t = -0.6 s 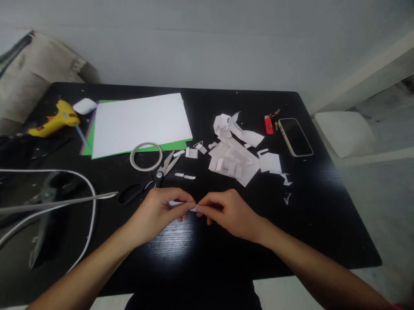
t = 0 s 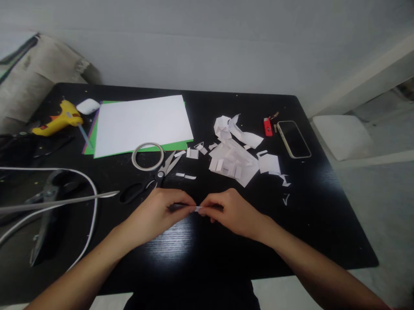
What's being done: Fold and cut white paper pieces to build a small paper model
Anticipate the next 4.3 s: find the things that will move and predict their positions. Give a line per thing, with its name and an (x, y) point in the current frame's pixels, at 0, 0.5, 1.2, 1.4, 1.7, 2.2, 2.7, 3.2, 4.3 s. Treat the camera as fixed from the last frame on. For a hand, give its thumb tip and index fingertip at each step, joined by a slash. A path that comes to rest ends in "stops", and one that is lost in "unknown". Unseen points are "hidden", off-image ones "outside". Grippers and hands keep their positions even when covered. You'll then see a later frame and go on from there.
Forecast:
folded white paper strip: (196, 208) (195, 209) (197, 213) (197, 213) (199, 210) (201, 216) (202, 212) (196, 212) (202, 211)
left hand: (193, 208)/(196, 210) (194, 208)/(197, 211) (195, 209)/(198, 214) (193, 210)/(195, 214) (192, 207)/(193, 210) (192, 210)/(193, 216) (190, 209)/(191, 212) (189, 233)/(201, 215) (189, 233)/(194, 213)
right hand: (199, 211)/(199, 215) (197, 212)/(198, 216) (198, 208)/(199, 217) (201, 212)/(201, 218) (210, 211)/(210, 217) (208, 214)/(209, 220) (223, 209)/(218, 207) (212, 236)/(201, 219) (198, 245)/(190, 218)

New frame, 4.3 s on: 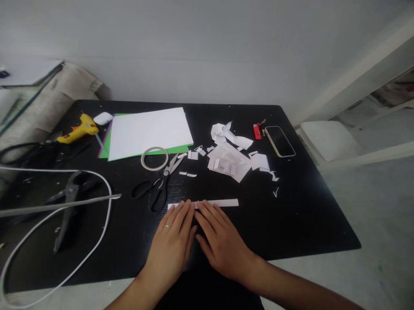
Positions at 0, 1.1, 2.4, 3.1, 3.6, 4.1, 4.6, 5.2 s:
left hand: (191, 225)/(195, 206) (199, 226)/(195, 202) (188, 228)/(181, 204) (208, 220)/(209, 200) (198, 225)/(197, 201) (181, 230)/(177, 202) stops
right hand: (199, 233)/(192, 210) (213, 233)/(214, 208) (211, 226)/(207, 204) (223, 222)/(221, 202) (224, 220)/(220, 201) (221, 218)/(220, 200) (191, 233)/(189, 208) (228, 222)/(224, 201)

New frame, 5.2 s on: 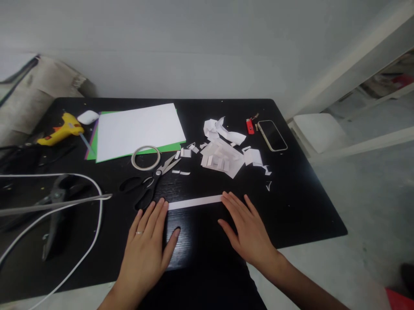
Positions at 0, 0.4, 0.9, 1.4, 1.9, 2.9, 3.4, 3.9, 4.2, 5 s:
folded white paper strip: (194, 202) (194, 202) (192, 202) (184, 197) (194, 189) (190, 195) (191, 196) (192, 192) (193, 191) (193, 206)
left hand: (176, 229)/(169, 201) (176, 229)/(167, 202) (174, 229)/(163, 204) (150, 199)/(155, 194) (190, 177)/(195, 177) (194, 192)/(184, 195) (195, 196)/(190, 195) (195, 198)/(192, 202) (195, 195)/(190, 200) (200, 202)/(199, 196)
right hand: (223, 218)/(219, 197) (223, 217)/(219, 199) (207, 202)/(207, 189) (192, 204)/(187, 192) (189, 187)/(189, 180) (188, 189)/(189, 188) (188, 186)/(193, 188) (190, 184)/(195, 183) (189, 187)/(192, 186) (199, 180)/(194, 176)

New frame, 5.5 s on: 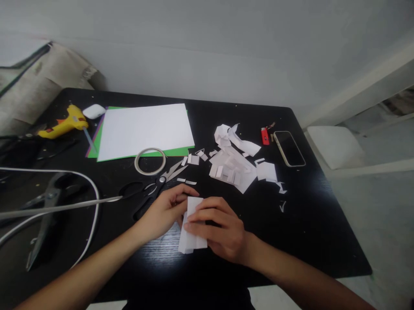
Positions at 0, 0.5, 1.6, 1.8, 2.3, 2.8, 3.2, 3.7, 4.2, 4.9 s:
folded white paper strip: (193, 225) (188, 212) (196, 220) (194, 223) (192, 220) (190, 207) (194, 200) (193, 202) (191, 201) (187, 202)
left hand: (195, 202)/(198, 198) (194, 195)/(191, 197) (192, 198)/(191, 198) (187, 202)/(198, 197) (188, 198)/(194, 197) (176, 191)/(192, 187) (181, 195)/(196, 187) (181, 204)/(192, 190) (188, 198)/(191, 196) (195, 202)/(193, 202)
right hand: (200, 228)/(186, 228) (192, 221)/(201, 186) (190, 217)/(191, 210) (188, 227)/(185, 220) (189, 239)/(184, 231) (192, 216)/(196, 201) (202, 199)/(192, 203) (196, 207)/(193, 197) (199, 201)/(201, 192) (197, 203)/(200, 197)

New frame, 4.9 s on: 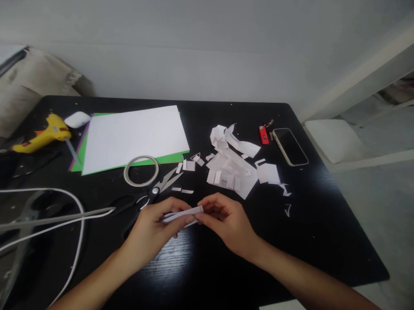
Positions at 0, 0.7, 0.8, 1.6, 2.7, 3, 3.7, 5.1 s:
folded white paper strip: (184, 215) (183, 220) (183, 220) (183, 226) (178, 248) stops
left hand: (193, 215)/(191, 214) (188, 214)/(193, 209) (188, 214)/(193, 208) (188, 219)/(194, 217) (194, 236)/(191, 233) (194, 233)/(191, 235) stops
right hand: (194, 216)/(198, 208) (196, 220)/(197, 211) (196, 220)/(197, 211) (197, 219)/(196, 212) (196, 239)/(194, 230) (195, 239)/(194, 230) (195, 236)/(194, 227) (195, 239)/(195, 229)

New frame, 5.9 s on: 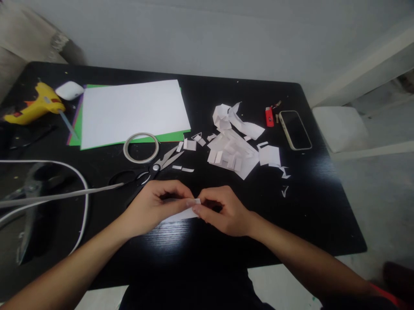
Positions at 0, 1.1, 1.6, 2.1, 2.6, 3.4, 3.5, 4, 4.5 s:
folded white paper strip: (180, 213) (189, 183) (188, 180) (188, 181) (189, 178) (193, 173) stops
left hand: (194, 203)/(192, 205) (173, 179)/(170, 182) (176, 174)/(173, 169) (171, 172)/(168, 173) (172, 168)/(171, 174) (177, 180)/(175, 166) (176, 178)/(177, 170) (174, 174)/(177, 171) (170, 171)/(168, 164)
right hand: (193, 209)/(203, 218) (208, 187)/(203, 193) (209, 186)/(206, 194) (208, 184)/(208, 195) (205, 181)/(206, 193) (207, 174)/(212, 186) (206, 175)/(212, 187) (205, 177)/(209, 189) (207, 177)/(209, 189)

